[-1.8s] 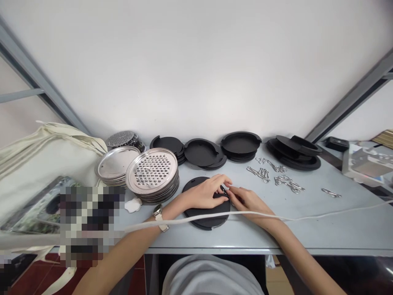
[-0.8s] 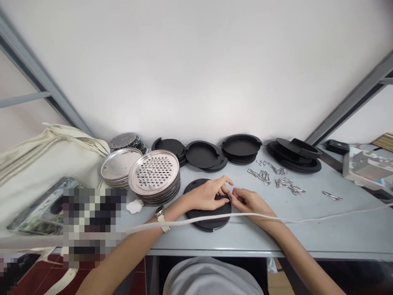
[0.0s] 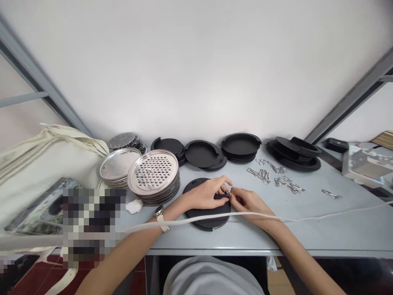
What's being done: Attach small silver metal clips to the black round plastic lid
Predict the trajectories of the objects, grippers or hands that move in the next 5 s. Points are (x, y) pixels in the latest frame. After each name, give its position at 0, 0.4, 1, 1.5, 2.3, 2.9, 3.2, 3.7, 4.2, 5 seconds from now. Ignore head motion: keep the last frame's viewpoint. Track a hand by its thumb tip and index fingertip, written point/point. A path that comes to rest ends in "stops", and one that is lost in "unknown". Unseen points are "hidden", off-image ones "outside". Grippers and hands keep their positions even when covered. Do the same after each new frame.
small silver metal clip: (228, 193) (228, 193) (227, 188) (228, 188) (228, 190) (224, 188) (224, 186) (225, 188) stops
right hand: (229, 196)/(236, 205) (231, 195)/(237, 203) (230, 195)/(226, 198) (231, 193)/(233, 201) (232, 193)/(234, 200) (227, 191)/(228, 197) (227, 191)/(225, 196) (229, 193)/(228, 199) (229, 194)/(228, 199) (229, 193)/(229, 203)

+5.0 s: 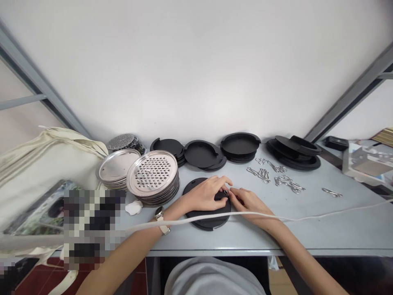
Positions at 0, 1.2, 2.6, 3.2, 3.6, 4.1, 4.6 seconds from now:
right hand: (229, 193)/(229, 203) (229, 194)/(227, 199) (229, 193)/(224, 195) (229, 193)/(223, 195) (229, 193)/(224, 195) (229, 193)/(226, 200) (229, 192)/(228, 202)

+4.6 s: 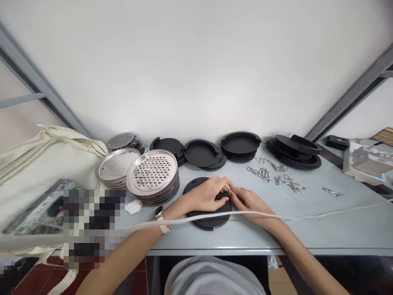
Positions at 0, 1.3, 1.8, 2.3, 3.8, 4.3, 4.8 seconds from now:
right hand: (229, 192)/(228, 201) (231, 195)/(235, 205) (232, 196)/(237, 205) (235, 196)/(244, 205) (232, 194)/(234, 204) stops

